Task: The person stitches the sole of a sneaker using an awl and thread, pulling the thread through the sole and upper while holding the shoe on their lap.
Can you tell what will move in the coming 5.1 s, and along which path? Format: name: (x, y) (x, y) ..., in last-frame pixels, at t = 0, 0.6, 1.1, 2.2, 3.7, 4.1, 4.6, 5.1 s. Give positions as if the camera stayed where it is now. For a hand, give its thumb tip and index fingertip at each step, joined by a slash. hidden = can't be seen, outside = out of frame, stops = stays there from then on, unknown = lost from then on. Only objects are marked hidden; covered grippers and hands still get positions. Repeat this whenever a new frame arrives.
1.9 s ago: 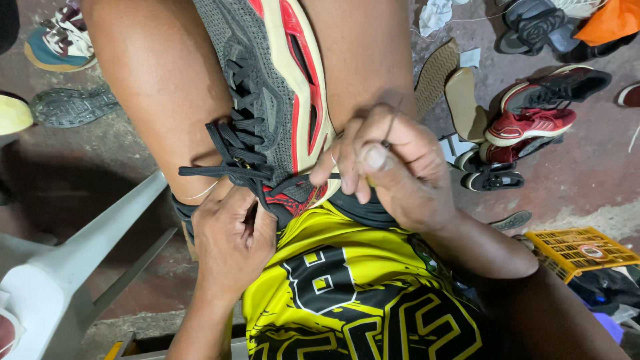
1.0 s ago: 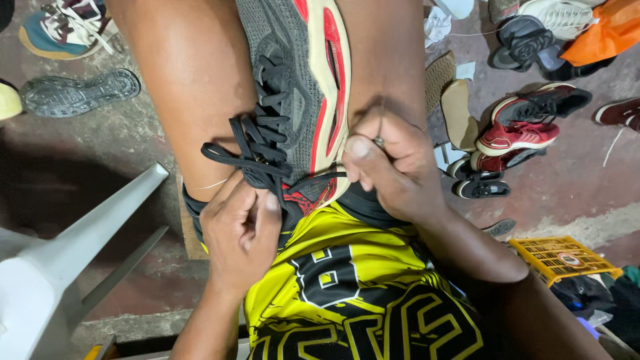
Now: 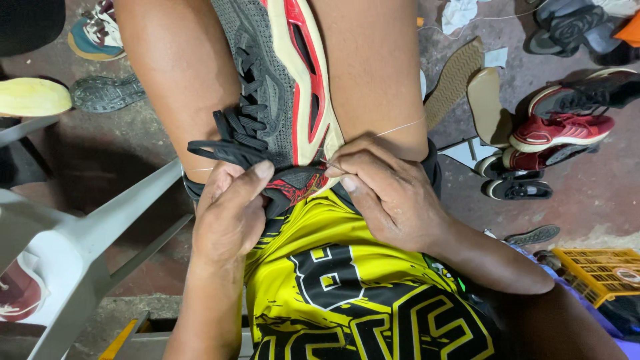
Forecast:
gray, red and cream sneaker: (283, 90) (289, 93) (281, 106) (286, 115) (286, 118) (289, 117) stops
stitching awl: (335, 167) (340, 167) (333, 177) (333, 182) (327, 182) (332, 181) stops
left hand: (262, 167)/(271, 134) (299, 182)/(296, 171) (267, 169)/(269, 141) (306, 195)/(308, 178) (313, 193)/(307, 185) (312, 191)/(307, 192) (308, 189)/(304, 196) (307, 186)/(303, 198)
right hand: (351, 174)/(336, 166) (356, 181)/(344, 158) (358, 189)/(338, 167) (360, 195)/(339, 176) (362, 207)/(336, 175) (355, 189)/(342, 178) (353, 185)/(345, 183) (347, 187)/(346, 184)

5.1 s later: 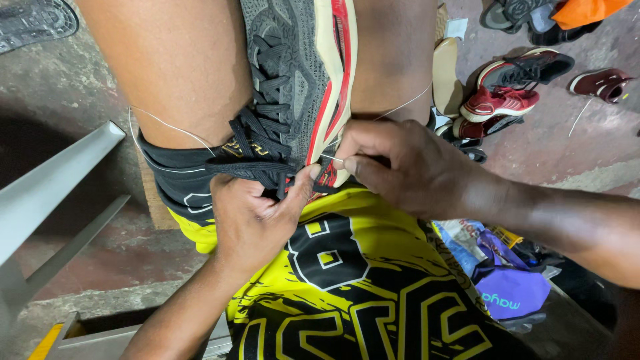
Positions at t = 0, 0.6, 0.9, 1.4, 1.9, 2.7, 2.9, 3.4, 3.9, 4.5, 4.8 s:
gray, red and cream sneaker: (300, 85) (302, 86) (302, 87) (300, 87) (300, 87) (299, 87) (299, 88) (306, 102) (306, 102) (300, 99) (305, 93)
stitching awl: (338, 160) (336, 159) (353, 170) (343, 164) (338, 163) (351, 171) (351, 170) (355, 164) (363, 158) (354, 159) (357, 156)
white thread: (398, 108) (398, 108) (398, 108) (398, 108) (398, 108) (398, 108) (398, 108) (272, 203) (207, 196) (203, 173) (402, 110)
left hand: (312, 169)/(306, 183) (315, 173)/(303, 191) (318, 180)/(304, 192) (315, 175)/(299, 190) (316, 174)/(305, 176) (314, 171)/(304, 176) (317, 172)/(308, 172) (240, 212)/(235, 203) (266, 220)/(265, 203) (263, 193)/(272, 196) (288, 175)/(288, 178)
right hand: (356, 171)/(354, 167) (329, 157)/(335, 156) (361, 176)/(346, 175) (359, 173)/(350, 173) (350, 172)/(349, 171) (344, 170)/(345, 165) (342, 167)/(345, 164) (364, 170)/(372, 177) (376, 165)/(378, 171) (369, 163)/(366, 167) (366, 167)/(366, 165)

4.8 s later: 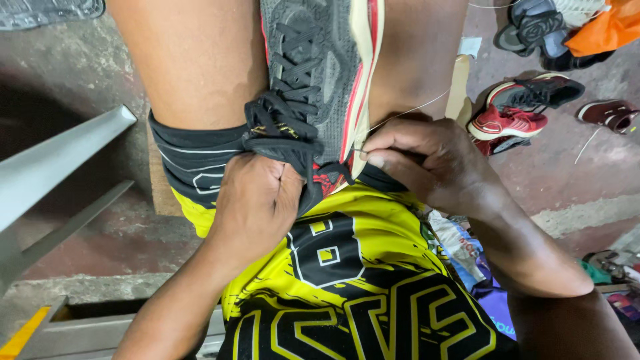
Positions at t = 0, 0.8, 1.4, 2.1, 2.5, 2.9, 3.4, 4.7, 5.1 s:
gray, red and cream sneaker: (315, 88) (311, 90) (306, 88) (305, 82) (307, 74) (315, 63) (312, 66) (316, 61) (328, 56)
stitching awl: (362, 151) (351, 152) (342, 152) (358, 153) (363, 156) (371, 163) (361, 163) (412, 202) (417, 184)
white thread: (408, 111) (402, 116) (400, 113) (400, 117) (402, 112) (402, 112) (402, 112) (343, 165) (374, 153)
left hand: (294, 166)/(294, 169) (283, 170)/(307, 141) (287, 177)/(282, 175) (290, 182)/(279, 184) (317, 198)/(298, 194) (349, 146)/(327, 118) (343, 145)/(323, 113) (332, 135)/(309, 105) (332, 152)/(333, 124)
right hand: (370, 161)/(371, 160) (360, 163)/(360, 150) (343, 164)/(360, 158) (357, 168)/(380, 159) (379, 179)/(378, 148) (383, 172)/(382, 174) (380, 181)/(374, 173) (427, 203)/(405, 220) (435, 197)/(411, 194)

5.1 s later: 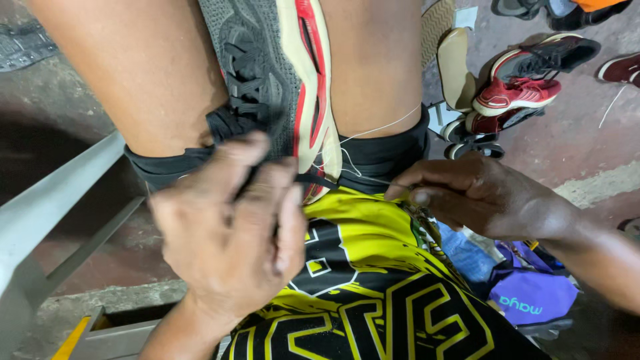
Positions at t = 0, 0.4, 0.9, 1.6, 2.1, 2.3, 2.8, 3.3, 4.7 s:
gray, red and cream sneaker: (270, 82) (259, 79) (262, 77) (268, 83) (266, 80) (268, 77) (267, 80) (271, 77) (291, 88)
stitching awl: (398, 187) (396, 193) (391, 182) (394, 154) (341, 178) (386, 148) hidden hidden (360, 166)
white thread: (348, 162) (349, 178) (354, 178) (349, 160) (316, 208) (328, 166) (386, 148) (322, 173) (239, 198)
left hand: (291, 175)/(286, 150) (322, 182)/(335, 155) (333, 175)/(339, 162) (288, 191)/(303, 134) (332, 216)/(320, 101) (345, 218)/(316, 91) (344, 218)/(316, 96) (351, 207)/(317, 88) (228, 218)/(219, 208)
right hand: (416, 200)/(393, 197) (416, 208)/(389, 202) (408, 197)/(381, 188) (361, 164)/(366, 154) (315, 194)/(316, 179) (359, 142)/(360, 137) (547, 82)/(548, 73) (402, 167)/(390, 148) (325, 182)/(334, 121)

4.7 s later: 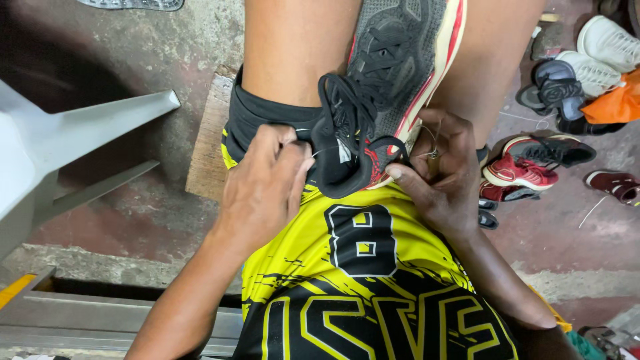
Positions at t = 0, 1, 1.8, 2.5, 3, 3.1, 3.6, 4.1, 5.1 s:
gray, red and cream sneaker: (395, 75) (375, 74) (389, 66) (381, 64) (373, 76) (371, 77) (429, 106) (373, 42) (333, 47)
stitching awl: (433, 158) (417, 157) (427, 164) (435, 160) (514, 148) (500, 167) hidden hidden (429, 144)
white thread: (318, 153) (285, 166) (409, 152) (404, 147) (446, 153) (445, 155) hidden hidden (433, 144)
left hand: (305, 166)/(302, 155) (221, 168)/(204, 161) (347, 164)/(335, 155) (324, 161)/(311, 165) (329, 167)/(330, 162) (332, 175)/(325, 173) (386, 191)/(366, 201) (356, 135)/(336, 148) (329, 135)/(330, 119)
right hand: (391, 166)/(425, 113) (368, 171)/(409, 111) (378, 184)/(418, 112) (404, 172)/(426, 126) (496, 150)/(486, 160) (505, 148)/(486, 160) (420, 165)/(421, 167) (400, 105)/(401, 112) (408, 146)/(408, 121)

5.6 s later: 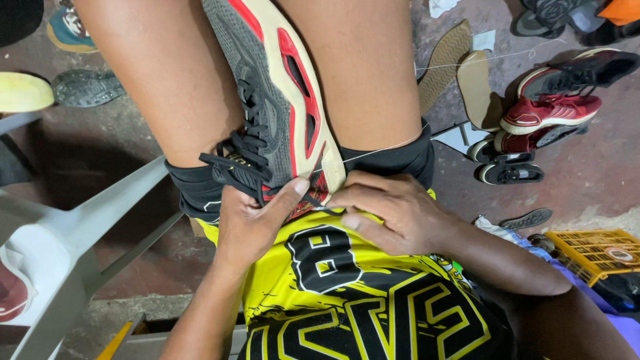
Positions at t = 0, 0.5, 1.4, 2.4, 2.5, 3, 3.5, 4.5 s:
gray, red and cream sneaker: (275, 100) (287, 102) (283, 104) (282, 106) (284, 106) (292, 106) stops
stitching awl: (338, 209) (341, 185) (339, 203) (331, 186) (331, 185) (324, 174) (318, 173) (316, 167)
left hand: (304, 184)/(303, 171) (316, 186)/(313, 168) (308, 176)/(303, 157) (308, 189)/(306, 172) (306, 186)/(303, 168) (306, 179)/(300, 176) (298, 174)/(294, 172) (296, 170)/(289, 171)
right hand: (345, 220)/(337, 203) (358, 191)/(344, 170) (357, 206)/(331, 184) (351, 192)/(324, 168) (351, 193)/(325, 167) (353, 197)/(334, 172) (343, 190)/(333, 173) (333, 183)/(329, 175)

